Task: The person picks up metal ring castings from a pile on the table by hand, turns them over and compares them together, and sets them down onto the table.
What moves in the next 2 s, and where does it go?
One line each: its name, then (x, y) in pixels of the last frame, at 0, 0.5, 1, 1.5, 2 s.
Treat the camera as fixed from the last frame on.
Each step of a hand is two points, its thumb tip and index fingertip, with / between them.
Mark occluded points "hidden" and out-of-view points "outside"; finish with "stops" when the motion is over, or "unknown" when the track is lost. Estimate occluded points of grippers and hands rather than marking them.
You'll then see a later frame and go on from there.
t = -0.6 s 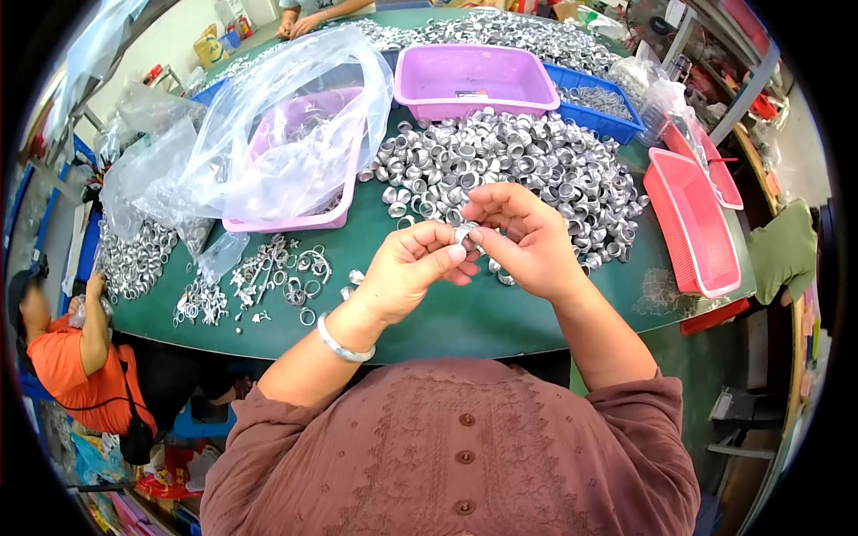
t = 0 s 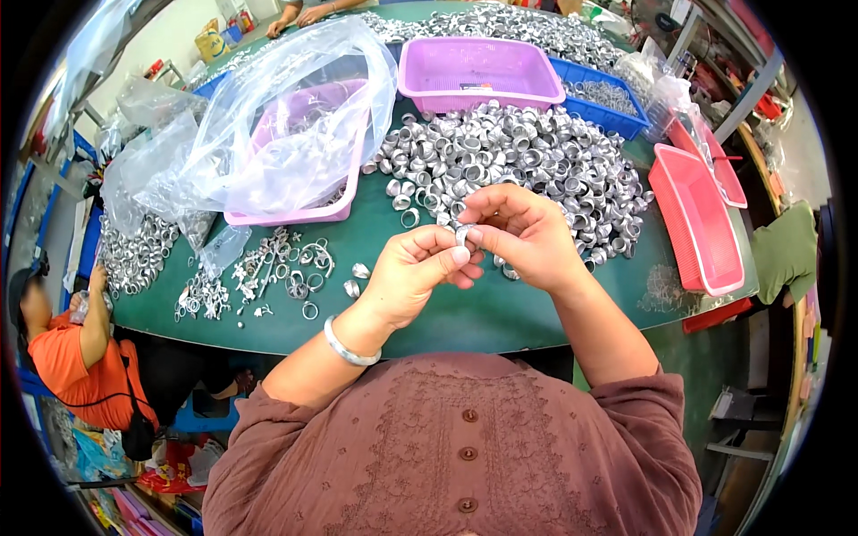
silver metal ring casting: (464, 236) (467, 242) (467, 242) (256, 91) hidden
left hand: (460, 249)/(470, 248) (453, 246)/(466, 248) (447, 242)/(462, 247) (267, 86)/(257, 86) (468, 212)/(473, 190)
right hand: (476, 232)/(470, 206) (475, 228)/(468, 208) (483, 222)/(474, 208) (532, 191)/(530, 178) (482, 183)/(478, 161)

